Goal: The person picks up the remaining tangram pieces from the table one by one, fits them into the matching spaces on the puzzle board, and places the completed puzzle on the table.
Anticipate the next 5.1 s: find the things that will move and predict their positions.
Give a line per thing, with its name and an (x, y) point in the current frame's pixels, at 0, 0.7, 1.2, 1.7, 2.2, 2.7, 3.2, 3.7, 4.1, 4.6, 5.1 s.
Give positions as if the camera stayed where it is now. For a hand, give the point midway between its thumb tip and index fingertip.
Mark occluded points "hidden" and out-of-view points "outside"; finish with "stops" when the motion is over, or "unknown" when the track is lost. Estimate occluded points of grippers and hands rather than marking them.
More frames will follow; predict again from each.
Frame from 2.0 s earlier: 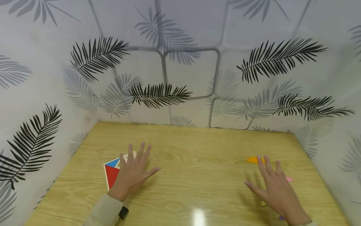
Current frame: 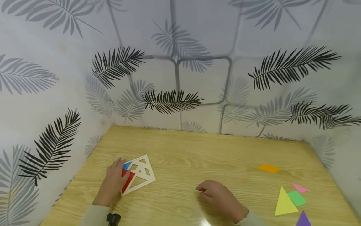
white tangram puzzle board: (135, 174) (135, 174) (147, 174) (165, 178) (174, 182) (179, 182) (185, 182) (192, 181) (197, 179) (201, 178) (201, 178)
left hand: (133, 161) (133, 161) (143, 161) (161, 166) (171, 169) (178, 167) (184, 166) (190, 166) (192, 165) (195, 164) (196, 163)
right hand: (198, 186) (183, 193) (176, 190) (175, 189) (178, 193) (179, 195) (184, 193) (194, 192) (202, 191) (207, 189) (206, 189)

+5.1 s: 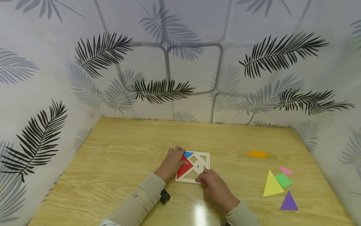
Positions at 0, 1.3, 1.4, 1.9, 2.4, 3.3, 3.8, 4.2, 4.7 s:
large yellow triangle piece: (272, 186) (272, 186) (272, 186) (272, 185) (271, 183) (262, 182) (255, 181) (238, 177) (224, 177)
right hand: (198, 177) (263, 176) (264, 177) (265, 177) (264, 181) (256, 171) (251, 170) (239, 166) (225, 164)

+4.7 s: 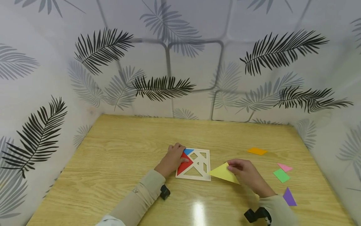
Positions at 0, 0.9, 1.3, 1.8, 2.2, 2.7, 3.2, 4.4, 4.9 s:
large yellow triangle piece: (225, 173) (212, 176) (206, 175) (202, 173) (196, 173) (192, 173) stops
right hand: (224, 161) (212, 163) (207, 163) (203, 162) (198, 162) (194, 162) stops

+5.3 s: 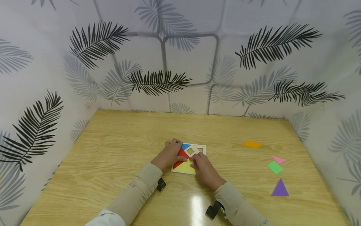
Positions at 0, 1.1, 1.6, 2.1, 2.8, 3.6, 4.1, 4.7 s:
right hand: (191, 159) (193, 162) (200, 165) (222, 160) (250, 160) (260, 155) (247, 143) (244, 142)

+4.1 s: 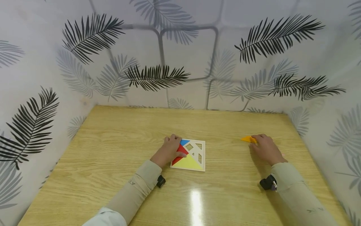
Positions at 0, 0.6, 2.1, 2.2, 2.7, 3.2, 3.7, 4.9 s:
orange parallelogram piece: (250, 139) (249, 139) (248, 140) (248, 142) (242, 142) (231, 146) (217, 152) (201, 155)
right hand: (246, 139) (243, 137) (242, 137) (241, 136) (238, 136) (228, 140) (214, 145) (200, 148)

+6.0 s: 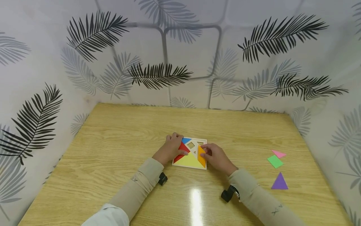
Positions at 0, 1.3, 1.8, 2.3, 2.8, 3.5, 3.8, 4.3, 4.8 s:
right hand: (200, 148) (200, 150) (200, 150) (212, 146) (244, 147) (268, 157) (269, 158) stops

